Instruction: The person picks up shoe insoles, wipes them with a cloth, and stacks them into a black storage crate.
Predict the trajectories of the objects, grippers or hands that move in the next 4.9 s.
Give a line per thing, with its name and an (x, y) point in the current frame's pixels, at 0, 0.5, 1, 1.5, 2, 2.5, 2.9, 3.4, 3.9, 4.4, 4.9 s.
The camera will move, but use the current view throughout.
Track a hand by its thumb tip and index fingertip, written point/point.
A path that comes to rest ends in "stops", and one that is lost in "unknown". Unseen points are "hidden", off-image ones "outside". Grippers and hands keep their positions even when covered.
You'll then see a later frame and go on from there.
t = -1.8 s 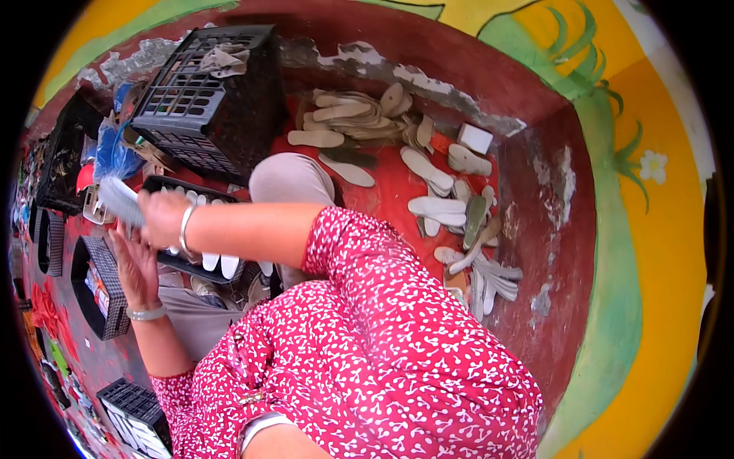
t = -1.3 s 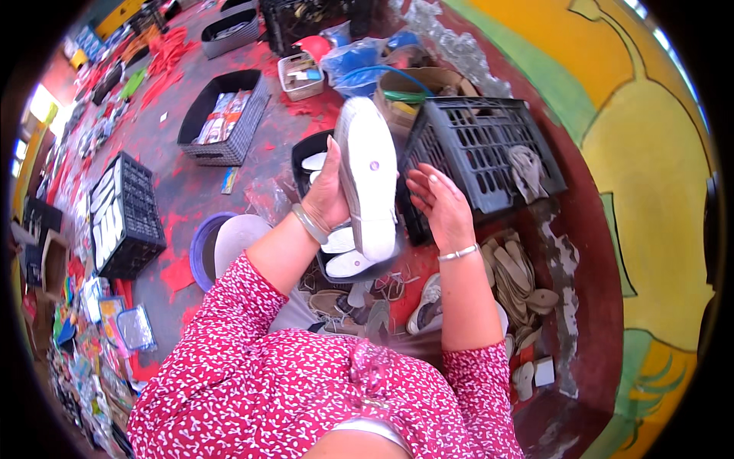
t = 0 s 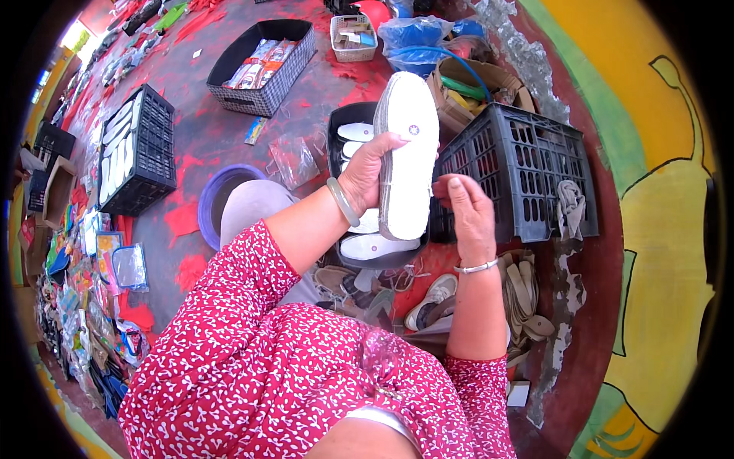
stack of white insoles: (406, 158) (403, 158) (474, 207) (500, 197) (509, 206) (517, 212) (507, 206) (512, 206) (521, 202) (540, 228) (477, 210)
thin white tie string: (406, 187) (406, 196) (441, 241) (455, 211) (462, 211) (465, 220) (435, 223) (484, 215) (461, 187) hidden hidden
left hand: (407, 139)/(428, 137) (404, 139)/(420, 138) (455, 221)/(456, 226) (463, 241)/(467, 172) (456, 225)/(474, 182) (466, 219)/(472, 196) (435, 211)/(449, 192) (467, 216)/(479, 177) (453, 201)/(476, 169) (442, 254)/(459, 244) (480, 205)/(478, 186)
right hand: (451, 180)/(444, 177) (424, 200)/(431, 202) (516, 180)/(506, 165) (544, 190)/(540, 179) (559, 205)/(549, 195) (570, 211)/(563, 191) (557, 204)/(553, 186) (562, 202)/(552, 183) (571, 209)/(566, 195) (597, 230)/(589, 204) (526, 184)/(515, 166)

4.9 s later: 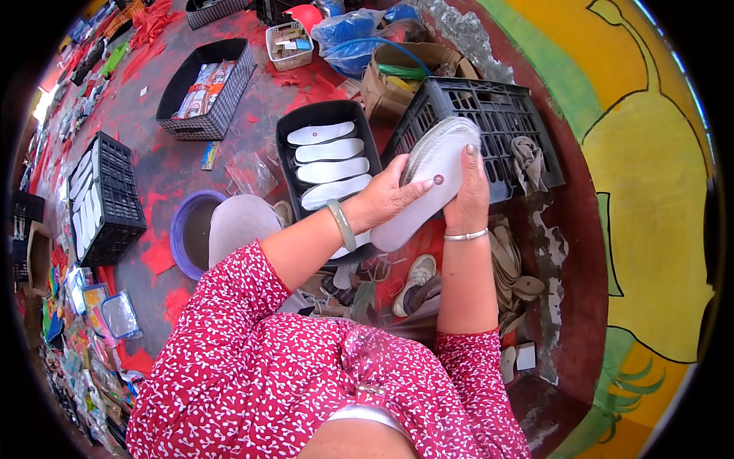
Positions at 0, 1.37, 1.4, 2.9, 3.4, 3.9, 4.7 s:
stack of white insoles: (429, 184) (490, 147) stops
white insole pair: hidden (509, 125) (515, 125) (380, 139) (382, 151) (377, 161) (384, 191)
grey cloth: (528, 163) (528, 163) (528, 163) (528, 163) (534, 125) (394, 136) (427, 125)
left hand: (429, 178)/(427, 161) (411, 168)/(421, 171) (412, 168)/(421, 172) (367, 113)/(380, 121) (374, 121)/(387, 118) (385, 135)/(400, 119) (402, 157)/(409, 153)
right hand: (472, 147)/(459, 134) (511, 159)/(519, 160) (517, 158)/(523, 158) (521, 148)/(538, 132) (544, 151)/(549, 140) (401, 153)/(422, 142) (438, 137)/(441, 115)

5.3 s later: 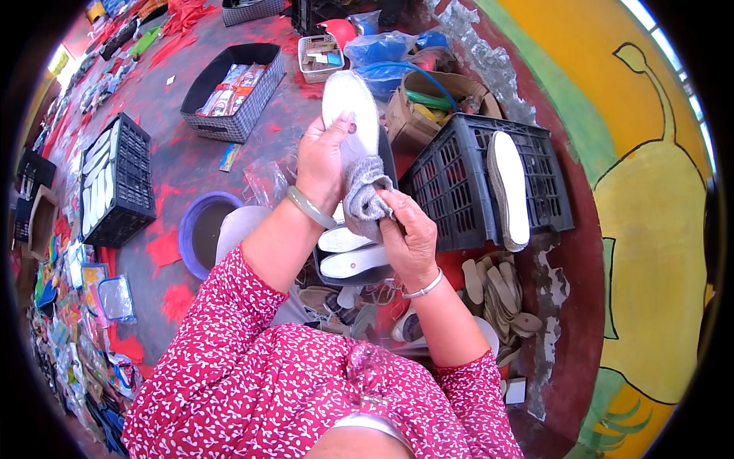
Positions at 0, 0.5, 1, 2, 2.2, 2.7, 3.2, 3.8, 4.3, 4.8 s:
white insole pair: (356, 140) (337, 151) (347, 137) (398, 228) (402, 217) (386, 237) (380, 205) (387, 209) (361, 172) (392, 216)
grey cloth: (366, 195) (367, 217) (387, 198) (445, 222) (503, 202) (430, 182) (398, 197) (412, 201) (403, 256) (423, 176)
left hand: (346, 113)/(353, 112) (316, 109)/(322, 110) (325, 107)/(329, 104) (419, 237)/(424, 224) (419, 216)/(425, 212) (418, 190)/(433, 190) (381, 137)/(396, 137) (392, 141)/(406, 142) (342, 107)/(355, 107) (405, 159)/(415, 155)
right hand: (387, 215)/(381, 192) (393, 236)/(379, 218) (393, 198)/(404, 165) (471, 224)/(448, 202) (513, 194)/(522, 171) (448, 194)/(443, 163) (419, 211)/(404, 181) (425, 206)/(413, 186) (416, 252)/(399, 242) (435, 189)/(429, 165)

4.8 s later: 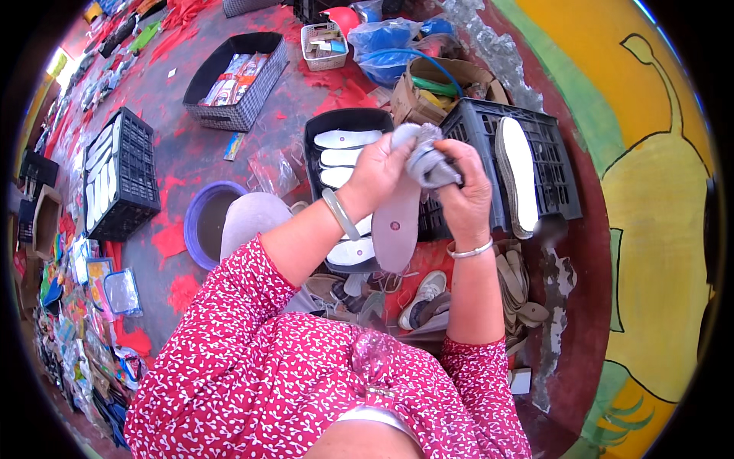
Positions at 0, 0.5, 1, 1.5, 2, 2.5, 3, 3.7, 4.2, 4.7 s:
white insole pair: (399, 201) (364, 161) (348, 137) (407, 155) (395, 175) (363, 144) (346, 167) (397, 184) (392, 206) (393, 196)
grey cloth: (430, 161) (409, 205) (451, 202) (419, 181) (414, 182) (424, 191) (433, 196) (462, 183) (442, 171) (430, 163)
left hand: (412, 143)/(423, 139) (342, 98)/(356, 99) (303, 85)/(314, 83) (416, 146)/(418, 138) (397, 129)/(398, 128) (331, 85)/(337, 84) (408, 197)/(410, 189) (421, 165)/(427, 167) (426, 177)/(433, 178) (419, 154)/(425, 150)
right hand: (443, 174)/(437, 149) (425, 215)/(405, 201) (465, 200)/(453, 178) (416, 177)/(418, 144) (400, 191)/(399, 175) (412, 197)/(414, 190) (451, 201)/(445, 187) (496, 166)/(475, 148) (441, 175)/(446, 155) (430, 172)/(433, 157)

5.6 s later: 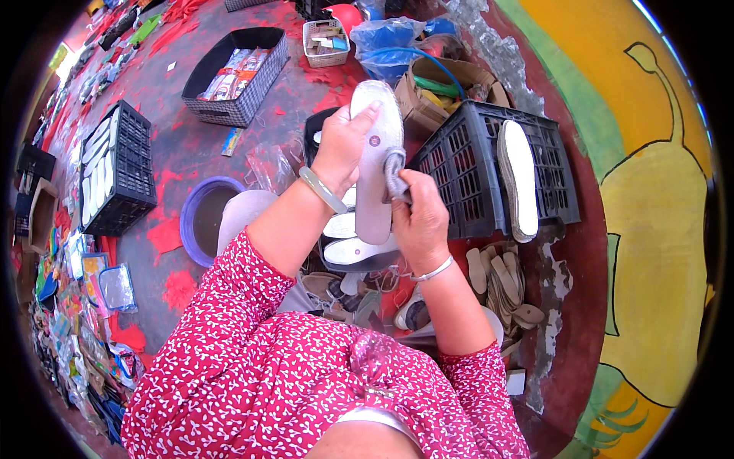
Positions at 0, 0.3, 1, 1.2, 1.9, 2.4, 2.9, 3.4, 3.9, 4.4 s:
white insole pair: (375, 161) (359, 145) (403, 162) (394, 149) (397, 163) (379, 201) (357, 249) (355, 249) (351, 232) (359, 248)
grey cloth: (396, 176) (386, 192) (542, 182) (552, 193) stops
left hand: (377, 106)/(385, 106) (333, 90)/(340, 88) (379, 114)/(391, 114) (376, 111)/(389, 112) (393, 118)/(407, 115) (339, 90)/(344, 82) (361, 112)/(372, 111) (365, 117)/(376, 117) (368, 121)/(380, 121) (375, 124)/(387, 125)
right hand: (401, 197)/(405, 172) (396, 216)/(396, 192) (523, 184)/(544, 165) (402, 204)/(439, 158) (433, 180)/(429, 171) (411, 201)/(409, 196) (377, 238)/(376, 237) (374, 237)/(371, 235) (377, 226)/(369, 226) (380, 256)/(375, 252)

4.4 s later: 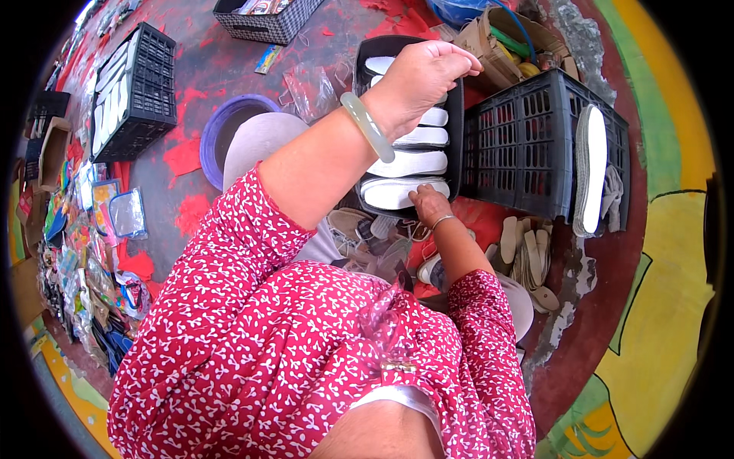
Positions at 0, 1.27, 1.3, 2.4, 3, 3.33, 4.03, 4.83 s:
white insole pair: hidden hidden hidden hidden (598, 149) (606, 153) (599, 164) (545, 115)
left hand: (471, 61)/(483, 67) (470, 73)/(481, 80) (471, 74)/(483, 81) (487, 94)/(489, 103) (492, 101)/(494, 108) (493, 102)/(495, 110) (492, 103)/(495, 111) (510, 65)/(527, 80)
right hand: (419, 203)/(415, 197) (408, 191)/(404, 186) (408, 191)/(404, 185) (576, 186)/(605, 185) (594, 188)/(604, 188) (605, 192)/(609, 190) (592, 194)/(610, 193) (568, 158)/(534, 126)

